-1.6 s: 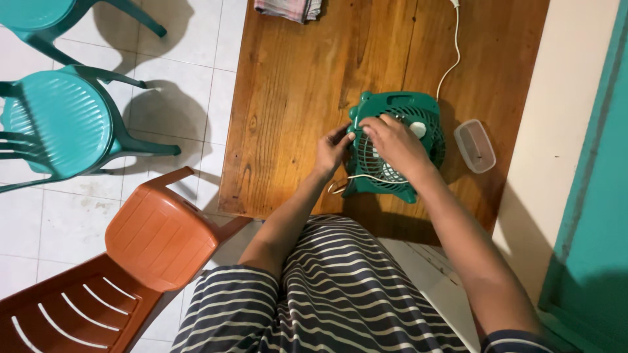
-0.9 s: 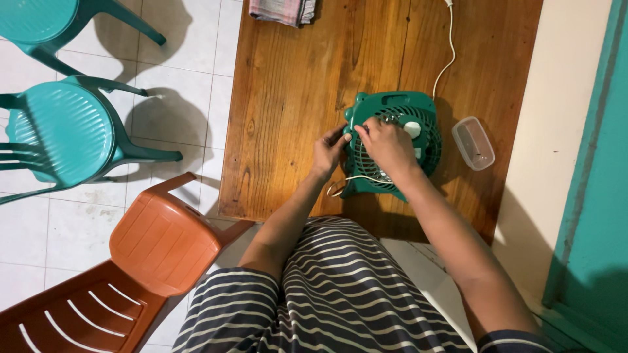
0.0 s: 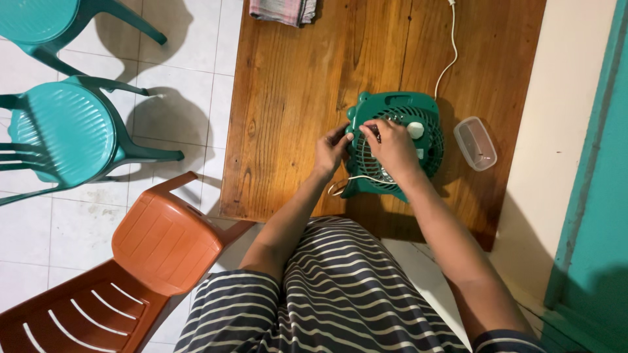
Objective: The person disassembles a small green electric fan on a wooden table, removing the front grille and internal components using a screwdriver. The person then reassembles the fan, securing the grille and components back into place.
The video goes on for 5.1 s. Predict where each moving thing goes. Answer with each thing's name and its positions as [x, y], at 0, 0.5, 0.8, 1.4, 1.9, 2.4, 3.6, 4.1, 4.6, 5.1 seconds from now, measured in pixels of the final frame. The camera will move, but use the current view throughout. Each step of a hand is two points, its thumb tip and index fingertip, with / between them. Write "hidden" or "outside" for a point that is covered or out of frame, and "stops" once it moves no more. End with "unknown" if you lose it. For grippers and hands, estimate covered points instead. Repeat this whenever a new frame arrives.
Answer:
small green electric fan: [394, 144] [395, 144] [394, 144] [392, 142] [385, 137] [394, 120] [389, 118] [408, 127] [407, 129] [399, 141]
left hand: [352, 134]/[349, 123] [353, 133]/[350, 122] [351, 135]/[349, 124] [349, 127]/[347, 116] [344, 181]/[340, 167] [329, 150]/[329, 129] [313, 92]/[328, 87] [314, 97]/[328, 76] [330, 85]/[347, 88] [318, 95]/[342, 96]
right hand: [361, 130]/[368, 125] [366, 130]/[365, 116] [362, 132]/[367, 124] [498, 137]/[499, 131] [415, 185]/[415, 182] [404, 182]/[407, 177] [453, 164]/[457, 147] [479, 180]/[489, 152] [485, 180]/[479, 149] [477, 218]/[478, 166]

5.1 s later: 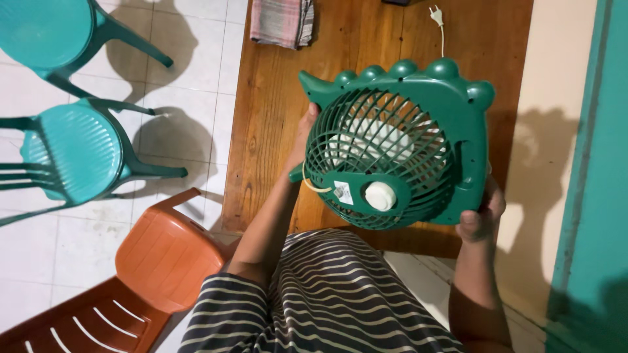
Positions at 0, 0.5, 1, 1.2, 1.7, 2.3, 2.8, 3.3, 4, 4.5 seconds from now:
small green electric fan: [392, 145] [380, 141] [392, 139] [398, 145] [397, 146] [396, 151] [402, 147] [399, 144] [379, 137] [374, 138]
left hand: [315, 106]/[338, 106] [307, 107]/[323, 111] [306, 114]/[325, 120] [300, 105]/[325, 119] [302, 111]/[330, 113] [302, 114]/[334, 121] [299, 113]/[336, 107] [316, 121]/[348, 87] [365, 141]/[362, 105] [365, 141]/[362, 110]
right hand: [470, 216]/[470, 167] [458, 183]/[452, 153] [462, 173]/[452, 164] [480, 185]/[473, 160] [486, 195]/[481, 175] [481, 209]/[486, 174] [501, 180]/[489, 181] [471, 157]/[457, 150] [362, 140]/[372, 110] [371, 142]/[377, 116]

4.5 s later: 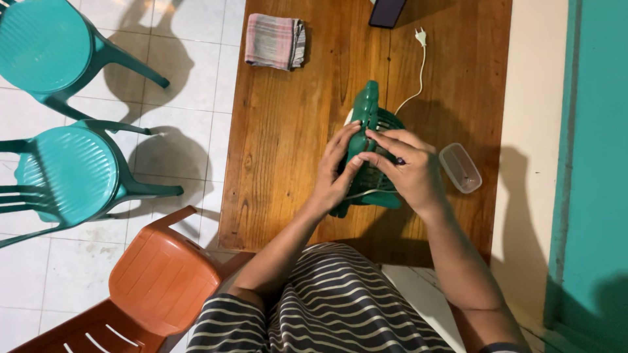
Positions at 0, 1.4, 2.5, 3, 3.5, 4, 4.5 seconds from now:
small green electric fan: [370, 154] [368, 115] [374, 132] [376, 138] [384, 148] [364, 151] [365, 144]
small dark-handled screwdriver: [398, 161] [397, 159] hidden hidden [419, 196] [392, 217] [374, 232]
left hand: [361, 157]/[358, 127] [372, 116]/[356, 85] [329, 102]/[330, 86] [310, 105]/[338, 101] [347, 137]/[339, 128] [325, 168]/[335, 166] [325, 166]/[331, 165]
right hand: [367, 158]/[372, 133] [376, 161]/[389, 142] [405, 171]/[409, 146] [396, 172]/[429, 135] [390, 192]/[426, 159] [372, 188]/[396, 152] [365, 203]/[361, 205]

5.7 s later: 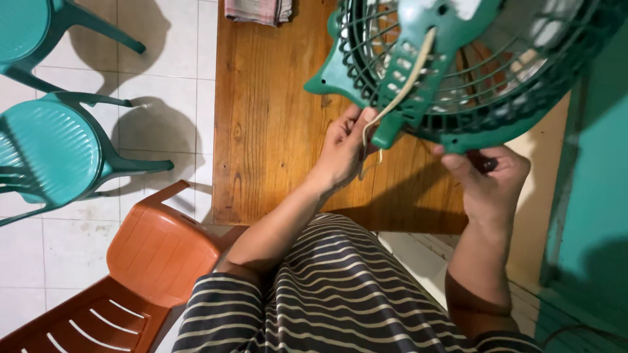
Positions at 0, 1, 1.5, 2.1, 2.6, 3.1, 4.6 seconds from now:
small green electric fan: [456, 54] [469, 52] [475, 54] [447, 56] [376, 92] [366, 110] [375, 108]
small dark-handled screwdriver: [487, 165] [494, 162] [494, 170] [412, 175] [379, 178] hidden [395, 165]
left hand: [367, 116]/[379, 117] [377, 104]/[393, 98] [379, 111]/[395, 102] [363, 109]/[373, 98] [330, 129]/[338, 127] [327, 132]/[332, 133] [336, 152]/[338, 145]
right hand: [449, 152]/[449, 145] [531, 133]/[468, 133] [535, 140]/[477, 138] [437, 135]/[419, 124] [374, 151]/[354, 162] [361, 162]/[350, 175] [399, 156]/[390, 160]

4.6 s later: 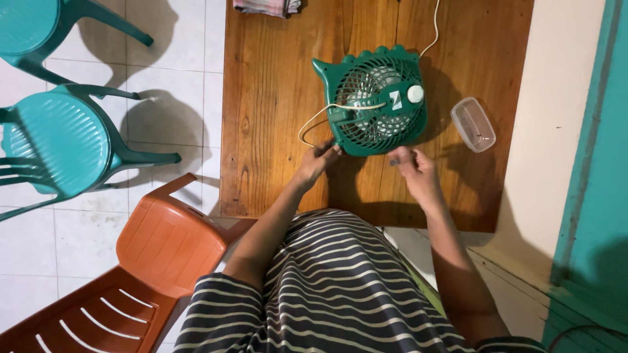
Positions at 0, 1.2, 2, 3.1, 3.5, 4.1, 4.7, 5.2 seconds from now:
right hand: [400, 152]/[392, 156] [362, 163]/[362, 152] [354, 161]/[357, 155] [347, 154]/[354, 151] [348, 157]/[348, 144] [350, 149]/[365, 158] [345, 159]/[351, 150] [343, 161]/[349, 155]

